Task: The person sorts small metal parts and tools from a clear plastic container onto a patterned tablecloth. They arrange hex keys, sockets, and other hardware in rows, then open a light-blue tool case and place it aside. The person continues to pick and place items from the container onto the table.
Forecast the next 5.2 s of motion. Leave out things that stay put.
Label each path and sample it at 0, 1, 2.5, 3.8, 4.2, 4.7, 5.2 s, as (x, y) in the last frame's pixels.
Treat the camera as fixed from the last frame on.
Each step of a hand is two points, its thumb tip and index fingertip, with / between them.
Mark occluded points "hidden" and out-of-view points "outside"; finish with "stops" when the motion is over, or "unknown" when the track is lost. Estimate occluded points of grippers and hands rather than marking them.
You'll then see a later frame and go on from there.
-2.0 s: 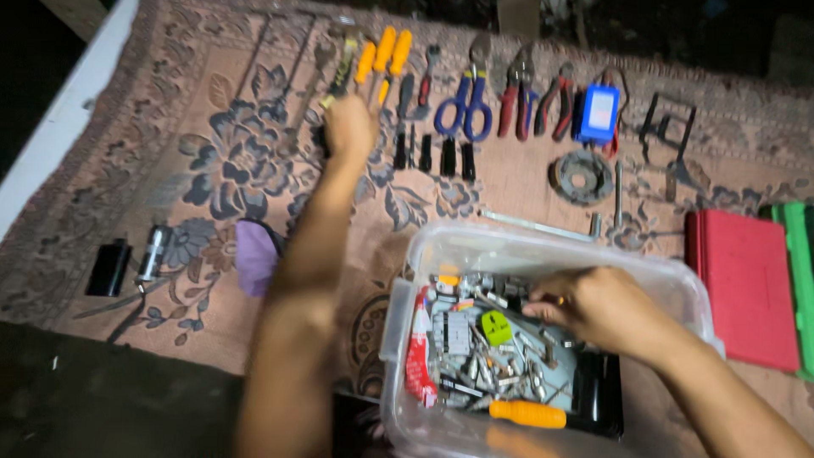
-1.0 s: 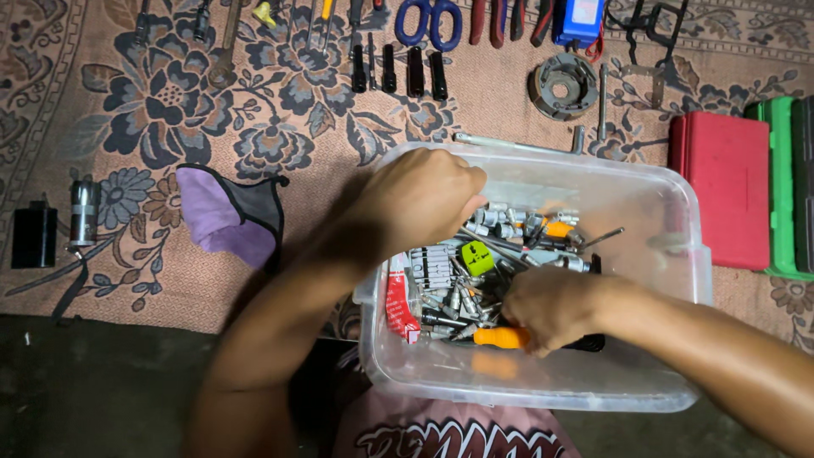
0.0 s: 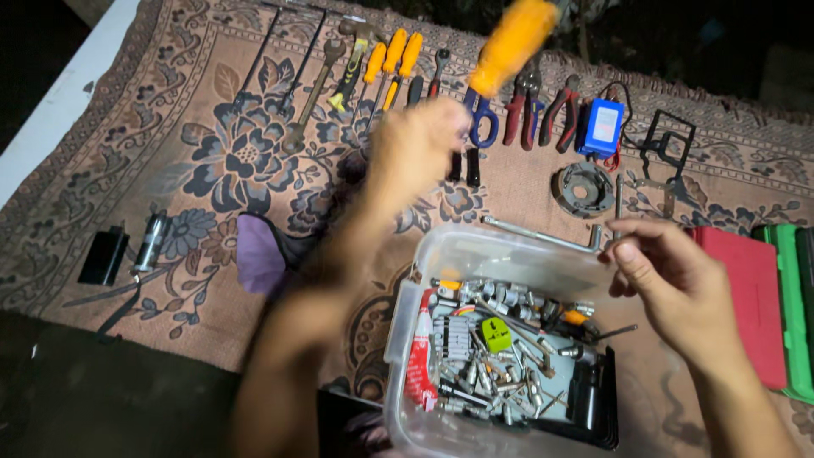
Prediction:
large orange-handled screwdriver: (504, 56) (424, 56) stops
left hand: (451, 134)/(459, 131) (435, 97)/(426, 99) (442, 87)/(431, 92) (415, 166)/(410, 169) (425, 165)/(418, 165) (417, 150)/(396, 153) (431, 145)/(403, 144)
right hand: (624, 250)/(615, 230) (594, 268)/(600, 255) (591, 270)/(595, 261) (584, 260)/(589, 255) (584, 263)/(590, 259) (587, 267)/(591, 262) (609, 245)/(608, 239)

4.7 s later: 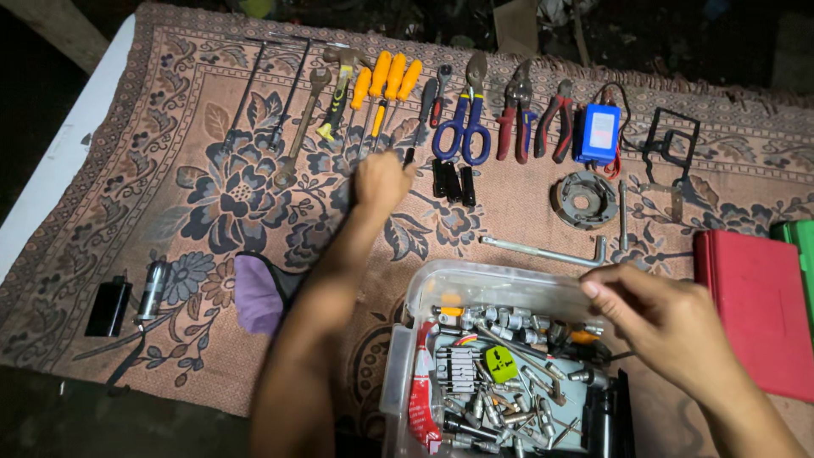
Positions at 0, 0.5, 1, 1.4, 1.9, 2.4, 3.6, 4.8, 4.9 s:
thin dark metal bit: (413, 162) (399, 159) (383, 156) stops
thin bronze hex key: hidden hidden hidden hidden hidden hidden (560, 240) (539, 265) (539, 265)
left hand: (412, 169)/(391, 174) (423, 165)/(396, 166) (506, 310)/(499, 299) (489, 306)/(476, 305) (485, 307)/(476, 303) (480, 313)/(474, 305) (526, 240)/(527, 234) (496, 396)/(493, 376) (496, 397)/(492, 374)
right hand: (586, 292)/(592, 286) (607, 270)/(606, 263) (573, 322)/(578, 330) (574, 325)/(579, 333) (554, 362)/(535, 345) (520, 354)/(533, 345) (718, 310)/(710, 302) outside/(556, 449) outside/(559, 450)

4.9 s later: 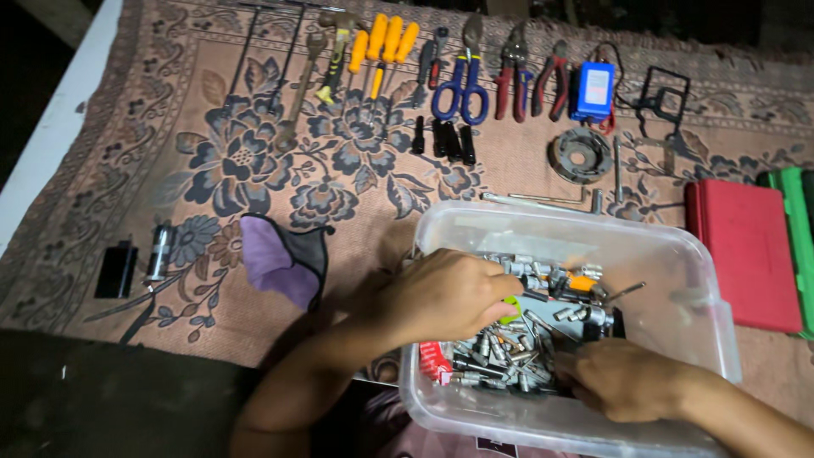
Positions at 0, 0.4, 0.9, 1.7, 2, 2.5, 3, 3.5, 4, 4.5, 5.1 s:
black L-shaped bracket: hidden hidden (602, 382) (309, 183) (233, 131) (224, 144) (221, 134) (213, 148) stops
black L-shaped bracket: hidden hidden hidden hidden hidden hidden hidden hidden hidden (622, 299) (605, 260)
black L-shaped bracket: hidden hidden hidden hidden hidden hidden hidden hidden hidden (623, 304) (623, 280)
left hand: (513, 317)/(508, 300) (514, 318)/(505, 295) (517, 319)/(517, 291) (321, 164)/(321, 166) (235, 144)/(234, 139) (215, 161)/(212, 143) (228, 140)/(216, 140) (298, 118)/(296, 110) (516, 289)/(525, 281) (544, 310)/(558, 280) (538, 266)/(533, 257)
right hand: (581, 394)/(571, 382) (573, 388)/(577, 384) (589, 355)/(590, 343) (446, 168)/(445, 136) (448, 216)/(448, 179) (535, 261)/(531, 237) (542, 309)/(543, 298) (552, 326)/(554, 317) (553, 340)/(561, 336) (649, 236)/(631, 253) (661, 191)/(630, 192)

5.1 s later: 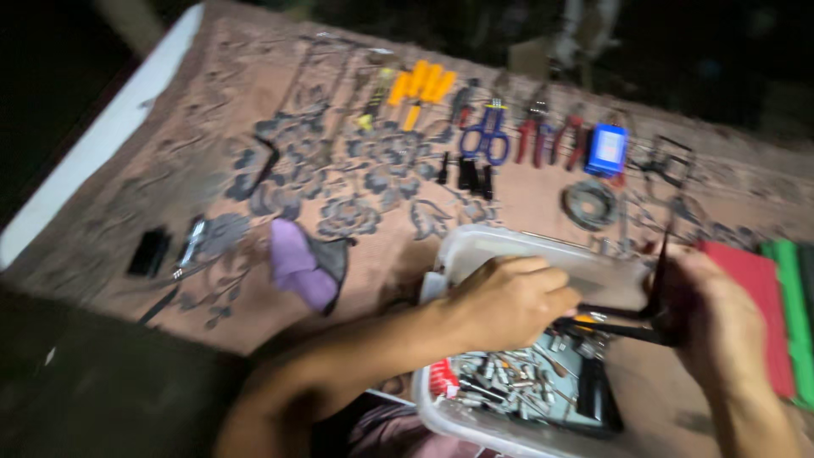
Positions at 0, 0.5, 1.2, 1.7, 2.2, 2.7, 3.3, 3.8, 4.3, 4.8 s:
black L-shaped bracket: (640, 313) (257, 127) (256, 148) (251, 162) stops
black L-shaped bracket: (655, 336) (653, 330) (648, 331) (647, 329) (618, 321) (216, 141) (246, 156) (238, 166) stops
black L-shaped bracket: hidden hidden hidden hidden hidden hidden hidden hidden (593, 445) (606, 434)
left hand: (573, 311)/(568, 301) (258, 155)/(251, 156) (237, 170)/(231, 175) (475, 288)/(487, 260) (521, 327)/(508, 327) (205, 166)/(198, 171) (227, 179)/(218, 182) (370, 184)/(375, 186) (516, 333)/(506, 333) (519, 341)/(508, 331)
right hand: (689, 255)/(656, 253) (684, 252)/(648, 259) (676, 255)/(639, 259) (677, 256)/(651, 281) (678, 283)/(627, 273) (586, 389)/(578, 386) (596, 361)/(591, 359) (598, 372)/(601, 371) (626, 414)/(625, 409) (640, 437)/(624, 429)

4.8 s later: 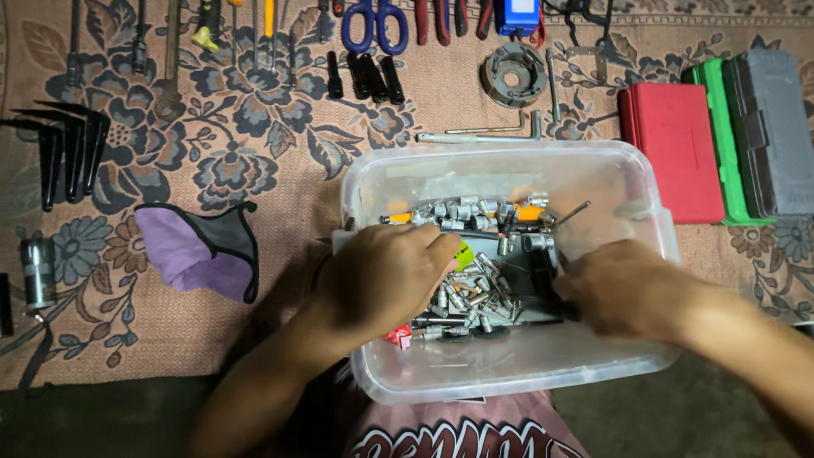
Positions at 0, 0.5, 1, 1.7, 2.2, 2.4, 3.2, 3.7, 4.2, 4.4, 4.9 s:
black L-shaped bracket: (560, 309) (511, 246) (507, 182) (136, 122) (130, 123) (101, 134) stops
lime green plug adapter: (463, 257) (463, 257) (463, 257) (463, 257) (463, 257) (463, 257) (463, 223) (223, 99) (212, 93) (207, 86) (175, 98)
left hand: (455, 265)/(442, 258) (440, 255)/(473, 235) (375, 228)/(382, 204) (142, 167)/(142, 170) (137, 159)/(130, 166) (129, 138)/(105, 130) (462, 277)/(463, 208) (246, 110)/(218, 71) (217, 103)/(196, 74) (219, 93)/(185, 46) (395, 217)/(405, 200)
right hand: (590, 304)/(575, 300) (560, 265)/(524, 238) (552, 151)/(520, 164) (527, 156)/(504, 151) (521, 158)/(502, 157) (510, 199)/(505, 191) (466, 238)/(463, 230) (470, 205)/(471, 191) (459, 224)/(465, 207) (449, 261)/(442, 232) (415, 291)/(387, 272)

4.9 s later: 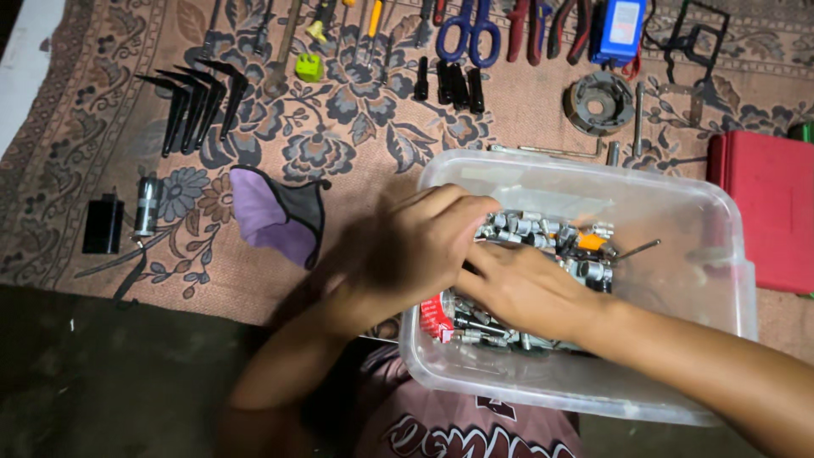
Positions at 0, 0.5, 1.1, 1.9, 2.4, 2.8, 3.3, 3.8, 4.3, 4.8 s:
red and clear plastic packet: (435, 314) (439, 314) (515, 226) (138, 102) (136, 118) (115, 140) stops
black finned regulator with wires: (469, 277) (469, 277) (469, 277) (469, 277) (469, 277) (469, 277) (470, 282) (471, 287) (574, 181) (572, 150)
left hand: (478, 219)/(492, 204) (483, 223)/(484, 211) (510, 265)/(495, 195) (118, 108)/(105, 112) (120, 127)/(61, 135) (334, 141)/(328, 119) (499, 248)/(505, 223) (500, 244)/(505, 219) (514, 256)/(501, 204) (508, 228)/(505, 177)
right hand: (476, 296)/(452, 271) (494, 278)/(468, 254) (598, 174)/(605, 168) (652, 135)/(659, 115) (629, 132)/(627, 126) (492, 246)/(488, 227) (481, 316)/(473, 279) (480, 304)/(478, 277) (548, 195)/(563, 160) (613, 141)/(601, 139)

